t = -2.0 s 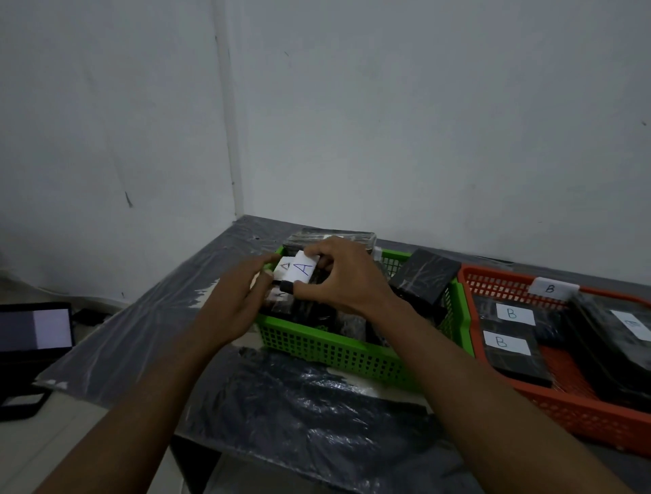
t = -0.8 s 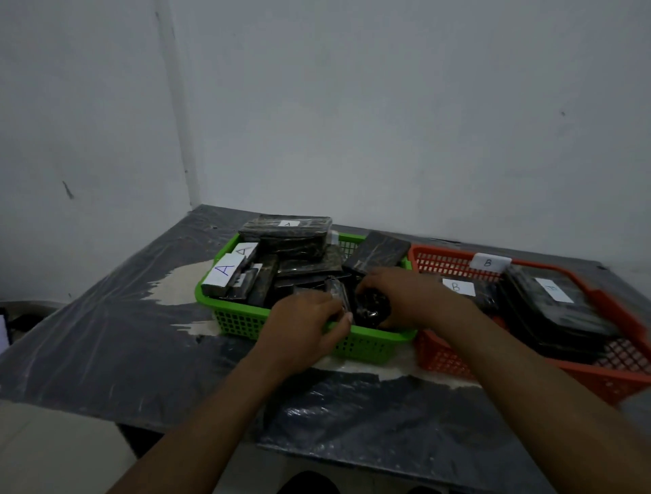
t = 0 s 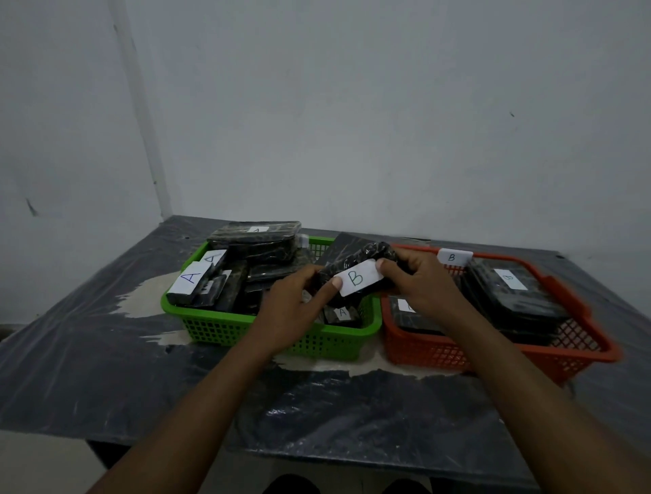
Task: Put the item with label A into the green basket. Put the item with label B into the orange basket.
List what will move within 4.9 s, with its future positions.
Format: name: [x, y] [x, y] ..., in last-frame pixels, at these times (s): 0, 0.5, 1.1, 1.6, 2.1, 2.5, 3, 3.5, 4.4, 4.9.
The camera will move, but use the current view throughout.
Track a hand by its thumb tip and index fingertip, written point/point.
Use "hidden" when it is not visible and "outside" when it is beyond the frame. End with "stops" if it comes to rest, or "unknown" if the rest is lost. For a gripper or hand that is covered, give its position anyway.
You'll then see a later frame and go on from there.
black wrapped roll labelled B: [359, 275] [378, 271] [488, 300] [520, 338] [517, 349] [512, 353] [519, 349] [527, 347] stops
small taped package labelled A: [342, 315] [342, 315] [342, 315] [342, 315] [342, 315] [342, 315] [342, 315] [342, 315] [343, 291] [302, 266]
left hand: [338, 279]/[337, 280] [365, 270]/[358, 241] [488, 313]/[480, 281] [512, 331]/[503, 323] [509, 343]/[494, 342] [507, 344]/[484, 324] [513, 338]/[487, 328] [333, 296]/[319, 297] [334, 315]/[329, 269] [284, 291]/[286, 252]
right hand: [378, 261]/[368, 263] [403, 263]/[395, 250] [521, 295]/[508, 276] [550, 334]/[538, 314] [548, 346]/[548, 333] [556, 339]/[548, 327] [520, 322]/[536, 326] [359, 296]/[354, 283] [348, 309]/[335, 273] [316, 283]/[311, 234]

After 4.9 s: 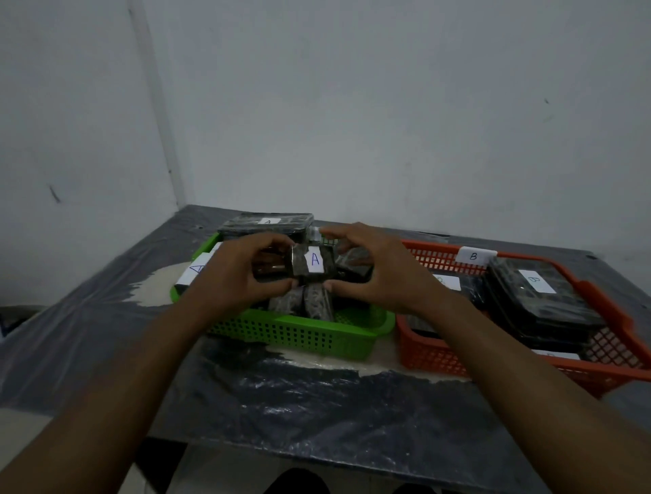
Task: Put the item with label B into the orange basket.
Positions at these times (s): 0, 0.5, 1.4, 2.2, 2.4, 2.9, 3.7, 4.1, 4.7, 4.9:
small taped package labelled A: [312, 261] [253, 257] [260, 247] [247, 249] stops
shiny plastic-wrapped bundle labelled B: [318, 303] [318, 303] [318, 303] [318, 303] [318, 303] [318, 303] [331, 294] [346, 277] [389, 276] [439, 266]
left hand: [293, 286]/[296, 245] [254, 278]/[249, 240] [226, 272]/[215, 250] [246, 258]/[243, 239] [248, 258]/[246, 238] [242, 260]/[237, 233] [306, 282]/[300, 262] [322, 252]/[327, 264] [372, 270]/[368, 248] [416, 266]/[413, 239]
right hand: [326, 280]/[322, 227] [271, 265]/[258, 229] [252, 259]/[253, 227] [244, 254]/[241, 237] [247, 255]/[246, 237] [272, 263]/[269, 239] [328, 282]/[337, 298] [358, 262]/[352, 279] [407, 289]/[397, 259] [462, 277]/[458, 249]

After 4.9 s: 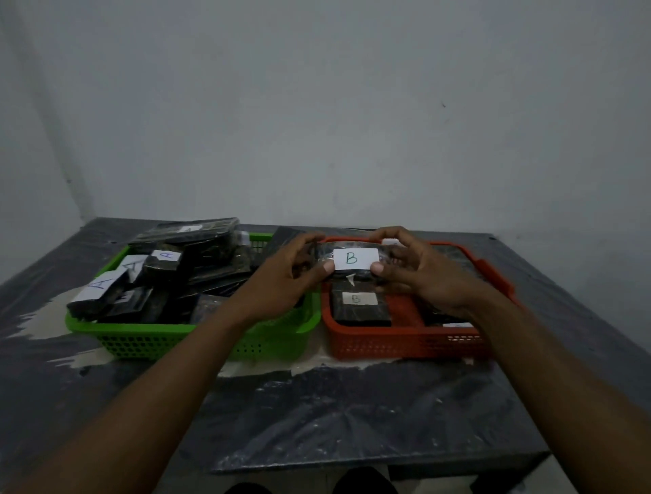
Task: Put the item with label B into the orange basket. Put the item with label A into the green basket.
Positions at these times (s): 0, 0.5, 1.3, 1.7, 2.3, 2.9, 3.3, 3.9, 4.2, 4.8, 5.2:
shiny plastic-wrapped bundle labelled B: [354, 259] [390, 312] [381, 324] [376, 326] stops
black rectangular package labelled B: [209, 309] [209, 309] [209, 309] [209, 309] [209, 309] [209, 309] [209, 309] [216, 309] [216, 306] [230, 284] [240, 274]
left hand: [331, 261]/[329, 235] [374, 313]/[364, 294] [365, 313]/[367, 299] [358, 318]/[365, 302] [358, 321]/[364, 301] [360, 318]/[367, 301] [308, 299]/[315, 286] [202, 306]/[209, 295] [204, 302]/[211, 282] [214, 305]/[219, 290] [209, 288]/[215, 262]
right hand: [374, 266]/[370, 241] [403, 309]/[397, 298] [395, 314]/[389, 314] [389, 322]/[392, 315] [386, 322]/[393, 328] [387, 323]/[393, 317] [318, 278]/[320, 276] [218, 312]/[227, 296] [220, 306]/[227, 289] [250, 309]/[251, 261] [250, 308]/[261, 249]

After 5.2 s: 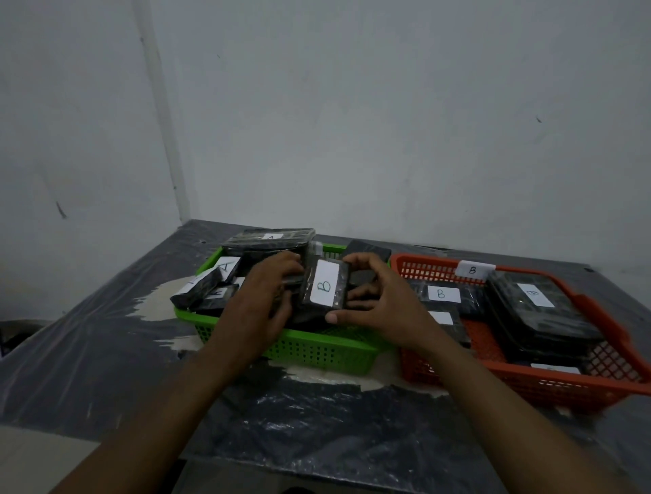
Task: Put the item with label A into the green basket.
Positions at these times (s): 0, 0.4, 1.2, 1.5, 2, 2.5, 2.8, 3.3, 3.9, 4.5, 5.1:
black rectangular package labelled B: [324, 284] [345, 284] [509, 302] [504, 305] [484, 319] stops
flat black box labelled A: [366, 253] [366, 253] [366, 253] [366, 253] [366, 253] [366, 253] [366, 253] [366, 253] [366, 253] [357, 263] [365, 268]
left hand: [293, 294]/[302, 271] [323, 283]/[322, 266] [495, 281]/[505, 271] [502, 334]/[496, 284] [482, 339]/[478, 297] [483, 345]/[472, 301] [446, 296]/[450, 271] [319, 321]/[306, 319] [306, 322]/[296, 335] [356, 293]/[345, 285] [347, 285]/[355, 258]
right hand: [331, 318]/[343, 262] [341, 322]/[365, 261] [506, 330]/[493, 262] [501, 327]/[491, 277] [481, 338]/[472, 298] [483, 341]/[472, 303] [439, 294]/[434, 280] [325, 315]/[324, 306] [333, 308]/[344, 315] [346, 288]/[369, 238] [350, 287]/[357, 255]

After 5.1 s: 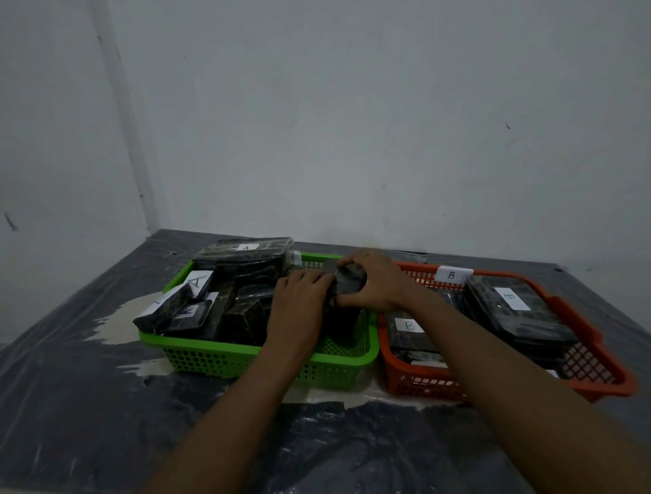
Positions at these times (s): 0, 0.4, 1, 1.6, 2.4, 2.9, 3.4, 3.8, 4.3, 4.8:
flat black box labelled A: [346, 279] [348, 267] [344, 262] [320, 316] [317, 336] [321, 324] [314, 325] [317, 346] stops
left hand: [327, 297]/[334, 269] [324, 269]/[326, 261] [328, 254]/[329, 228] [315, 306]/[321, 282] [319, 329]/[318, 307] [297, 314]/[305, 295] [293, 313]/[301, 293] [288, 344]/[298, 336] [289, 341]/[290, 340] [299, 326]/[300, 296]
right hand: [331, 299]/[337, 264] [368, 275]/[365, 259] [341, 292]/[333, 270] [334, 303]/[336, 274] [338, 338]/[341, 315] [340, 321]/[342, 305] [338, 315]/[334, 297] [320, 321]/[334, 339] [316, 333]/[301, 336] [309, 324]/[310, 300]

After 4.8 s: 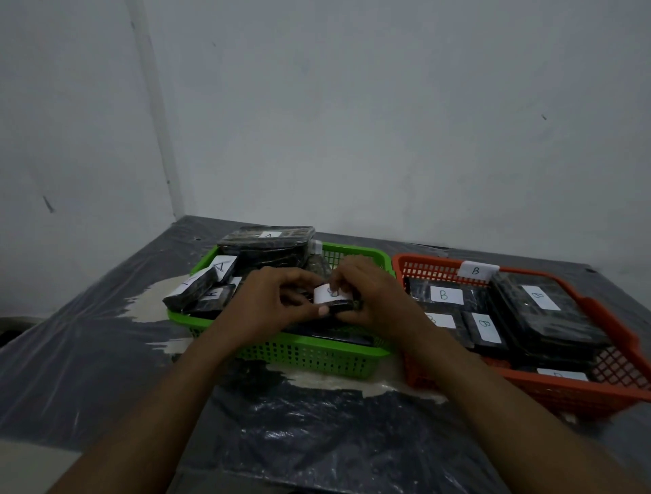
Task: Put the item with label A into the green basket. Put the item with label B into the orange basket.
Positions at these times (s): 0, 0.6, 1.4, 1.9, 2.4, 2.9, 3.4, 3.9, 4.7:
tiny black package labelled B: [334, 296] [271, 274] [344, 271] [488, 296] [530, 334] [510, 361] [505, 362] [507, 362] hidden
left hand: [325, 311]/[326, 282] [258, 276]/[263, 253] [337, 263]/[342, 244] [475, 290]/[473, 268] [528, 326]/[519, 318] [506, 355]/[501, 341] [495, 354]/[487, 343] [419, 301]/[413, 301] [370, 324]/[348, 335]
right hand: [333, 311]/[336, 287] [285, 279]/[285, 261] [350, 265]/[350, 238] [492, 291]/[482, 283] [521, 325]/[519, 304] [512, 348]/[509, 346] [507, 351]/[503, 341] [436, 289]/[442, 288] [366, 305]/[365, 272]

